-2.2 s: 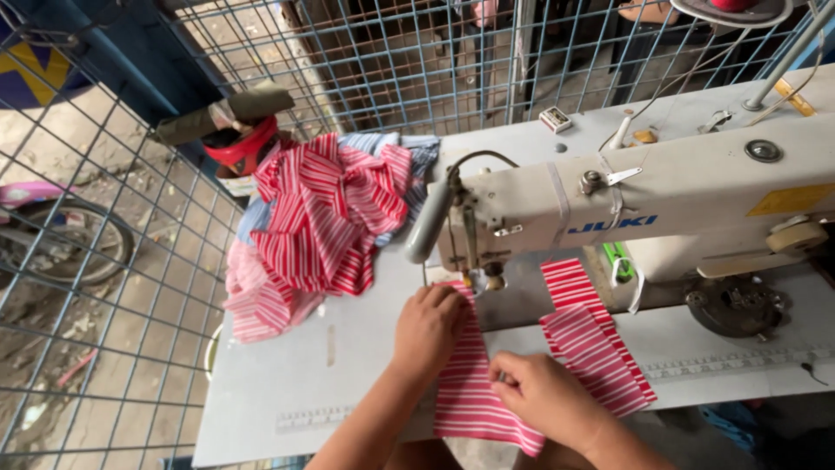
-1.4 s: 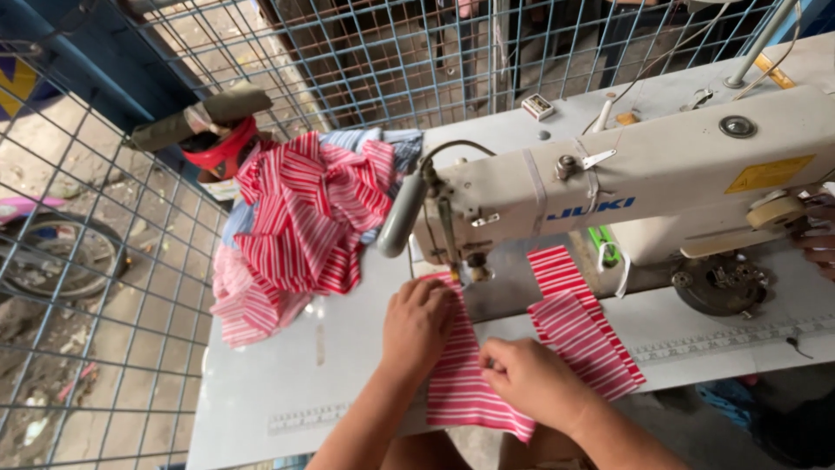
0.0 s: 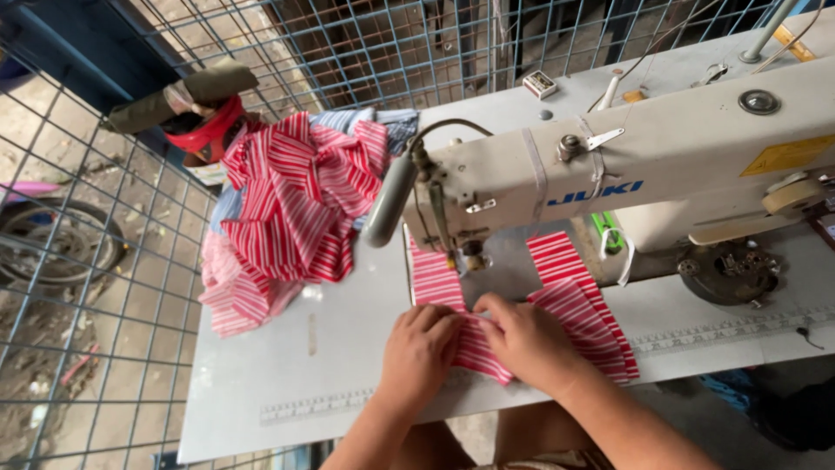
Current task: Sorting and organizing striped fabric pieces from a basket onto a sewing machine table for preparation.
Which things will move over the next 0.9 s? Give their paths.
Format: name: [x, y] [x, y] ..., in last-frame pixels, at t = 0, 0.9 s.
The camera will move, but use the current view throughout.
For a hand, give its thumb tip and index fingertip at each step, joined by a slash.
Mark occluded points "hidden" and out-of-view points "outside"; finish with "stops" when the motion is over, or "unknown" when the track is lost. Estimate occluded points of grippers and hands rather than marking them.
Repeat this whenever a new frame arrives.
left hand: [460, 334]/[466, 318] [460, 320]/[467, 295]
right hand: [484, 324]/[480, 315] [479, 298]/[470, 294]

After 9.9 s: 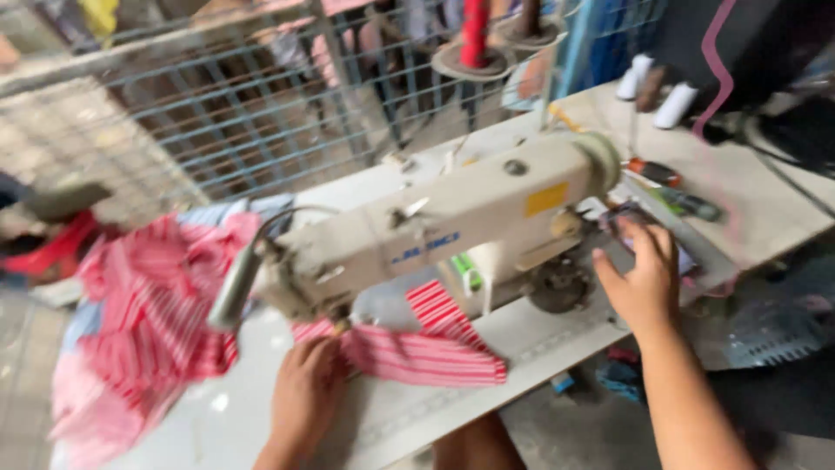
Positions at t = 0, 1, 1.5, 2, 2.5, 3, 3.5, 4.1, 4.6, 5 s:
red and white striped U-shaped fabric strip: [411, 355] [396, 338] stops
right hand: [593, 262]/[614, 226] [373, 371]/[360, 334] stops

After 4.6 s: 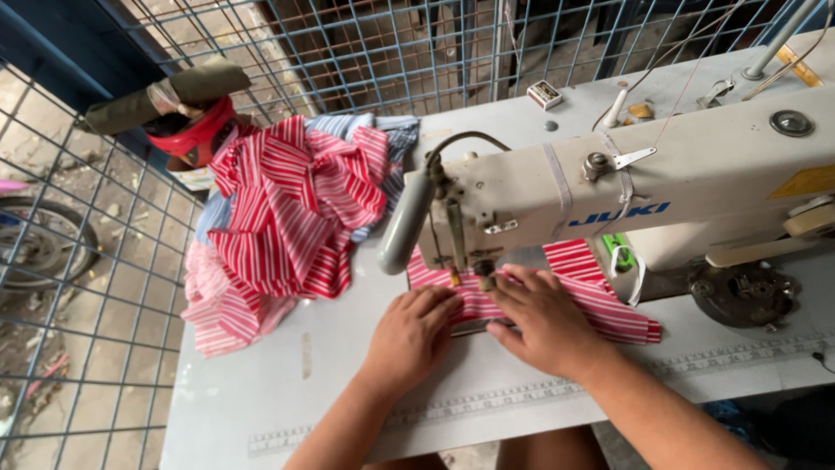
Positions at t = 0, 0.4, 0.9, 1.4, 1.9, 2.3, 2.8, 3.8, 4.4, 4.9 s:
red and white striped U-shaped fabric strip: [524, 298] [524, 297] [524, 297] [524, 299] [525, 297] [507, 301] [470, 333] [447, 377] stops
left hand: [450, 331]/[463, 298] [449, 331]/[463, 299] [449, 330]/[463, 297] [450, 329]/[462, 298] [450, 326]/[461, 296] [449, 312]/[453, 293] [422, 260]/[423, 214] [459, 318]/[436, 269] [424, 398]/[411, 385] [428, 399]/[418, 369]
right hand: [487, 329]/[478, 284] [487, 330]/[479, 286] [486, 328]/[477, 280] [486, 328]/[478, 280] [486, 328]/[477, 279] [497, 332]/[492, 292] [454, 450]/[443, 379] [475, 403]/[460, 363] [533, 409]/[539, 406] [539, 434]/[522, 392]

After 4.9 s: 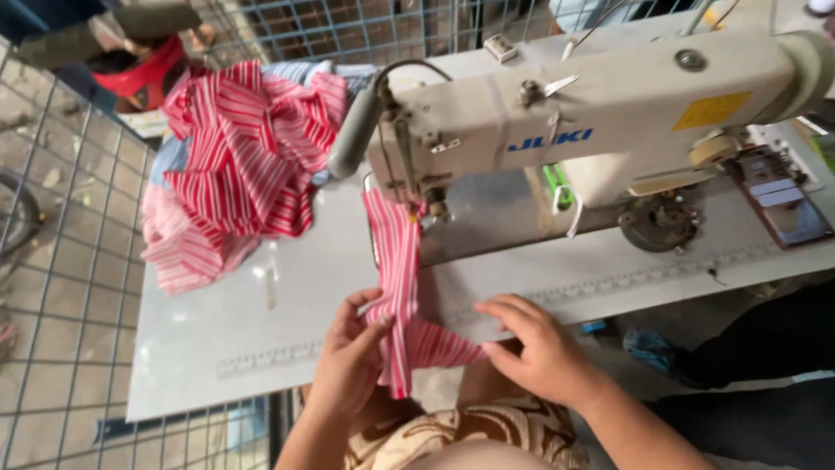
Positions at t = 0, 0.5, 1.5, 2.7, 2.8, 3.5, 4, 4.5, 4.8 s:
red and white striped U-shaped fabric strip: [402, 298] [391, 292] [389, 296] [401, 290] [403, 288] [408, 276] [403, 268] stops
left hand: [387, 316]/[379, 292] [369, 311]/[365, 293] [365, 322]/[364, 284] [393, 342]/[379, 314] [401, 346]/[386, 321] [430, 340]/[426, 326] [426, 336]/[418, 313] [425, 328]/[425, 311] [423, 323]/[424, 305]
right hand: [484, 341]/[472, 308] [406, 337]/[414, 338] [402, 368]/[388, 335] [428, 354]/[424, 348] [435, 357]/[428, 348] [458, 353]/[438, 331] [447, 333]/[430, 317] [458, 336]/[441, 317] [454, 327]/[440, 315]

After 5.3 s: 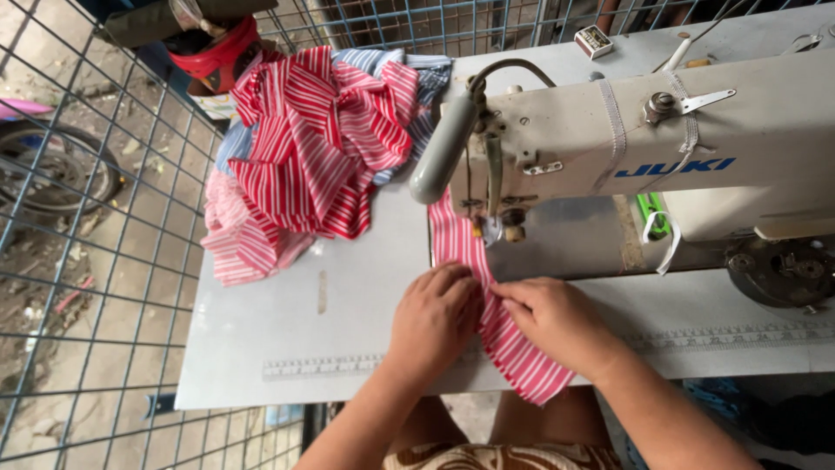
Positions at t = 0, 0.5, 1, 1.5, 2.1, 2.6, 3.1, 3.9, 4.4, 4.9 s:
red and white striped U-shaped fabric strip: [475, 272] [474, 258] [482, 265] [488, 267] [479, 259] [491, 249] [494, 244] [493, 245] [501, 250] [457, 263]
left hand: [477, 300]/[479, 284] [467, 274]/[472, 261] [457, 291]/[470, 283] [473, 299]/[473, 294] [494, 323]/[497, 279] [497, 309]/[495, 259] [497, 301]/[494, 250] [497, 301]/[494, 248] [462, 249]/[449, 219] [445, 219]/[439, 190]
right hand: [506, 303]/[491, 289] [506, 306]/[494, 263] [558, 307]/[557, 252] [569, 299]/[565, 252] [589, 275]/[586, 260] [587, 252]/[583, 241] [584, 248]/[583, 237] [584, 248]/[582, 238] [581, 260]/[576, 250] [501, 363]/[479, 344]

